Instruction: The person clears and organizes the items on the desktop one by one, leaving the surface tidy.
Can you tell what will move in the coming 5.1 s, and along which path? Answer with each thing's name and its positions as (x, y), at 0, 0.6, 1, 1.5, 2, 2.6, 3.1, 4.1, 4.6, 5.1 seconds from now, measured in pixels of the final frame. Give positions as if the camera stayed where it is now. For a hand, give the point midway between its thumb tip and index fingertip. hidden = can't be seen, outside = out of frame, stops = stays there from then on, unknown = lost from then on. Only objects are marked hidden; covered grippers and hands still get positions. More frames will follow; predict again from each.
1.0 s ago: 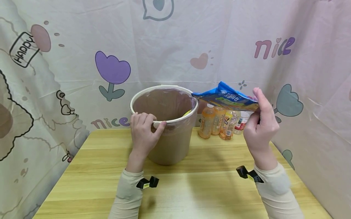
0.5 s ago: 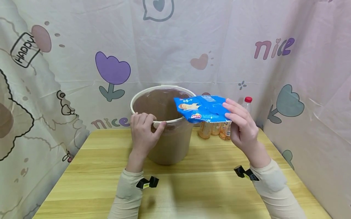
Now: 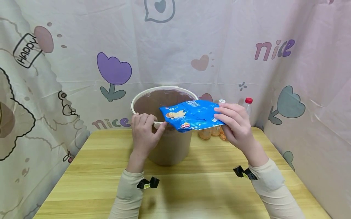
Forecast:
blue chip bag: (193, 115) (189, 112) (184, 114) stops
orange bottle with white cap: (205, 133) (205, 133) (205, 133) (205, 133) (205, 133) (205, 133) (205, 133) (205, 120) stops
right hand: (215, 119) (213, 106) (209, 106) (209, 109) (209, 111) (210, 111) (209, 111) (206, 114) stops

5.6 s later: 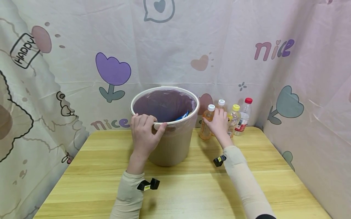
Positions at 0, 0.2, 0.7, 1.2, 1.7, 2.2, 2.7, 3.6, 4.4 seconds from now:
orange bottle with white cap: (207, 123) (207, 123) (207, 125) (210, 124) (213, 121) (216, 117) (217, 111) (210, 103) (193, 105)
right hand: (206, 114) (206, 115) (207, 117) (211, 117) (214, 116) (219, 113) (218, 112) (216, 113) (200, 113)

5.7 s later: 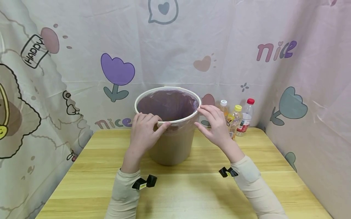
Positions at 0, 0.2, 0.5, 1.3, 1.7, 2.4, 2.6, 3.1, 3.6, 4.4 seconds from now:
right hand: (194, 116) (197, 118) (202, 120) (223, 130) (235, 127) (238, 117) (237, 114) (234, 112) (234, 113) (231, 116)

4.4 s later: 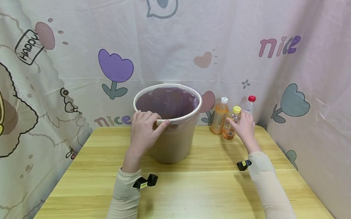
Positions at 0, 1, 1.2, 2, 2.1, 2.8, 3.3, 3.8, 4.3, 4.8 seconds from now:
clear bottle with yellow cap: (231, 123) (230, 129) (229, 131) (227, 134) (226, 134) (223, 131) (222, 126) (220, 117) (213, 105) (203, 100)
right hand: (232, 114) (228, 123) (227, 126) (223, 133) (222, 133) (219, 131) (218, 127) (216, 119) (210, 109) (200, 106)

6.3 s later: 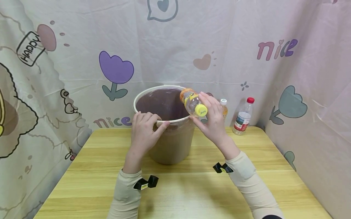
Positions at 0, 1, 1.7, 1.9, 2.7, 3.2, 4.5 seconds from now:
clear bottle with yellow cap: (192, 102) (176, 118) stops
orange bottle with white cap: (224, 109) (224, 109) (224, 109) (224, 109) (224, 109) (224, 109) (218, 117)
right hand: (191, 107) (194, 113) (211, 120) (217, 121) (225, 119) (224, 113) (219, 108)

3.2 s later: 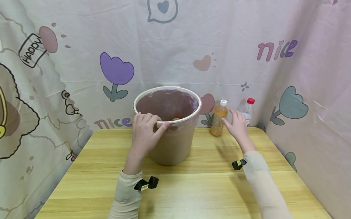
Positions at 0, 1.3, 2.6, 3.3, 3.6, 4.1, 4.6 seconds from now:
right hand: (225, 114) (219, 109) (218, 115) (221, 119) (221, 116) (219, 110) (218, 104)

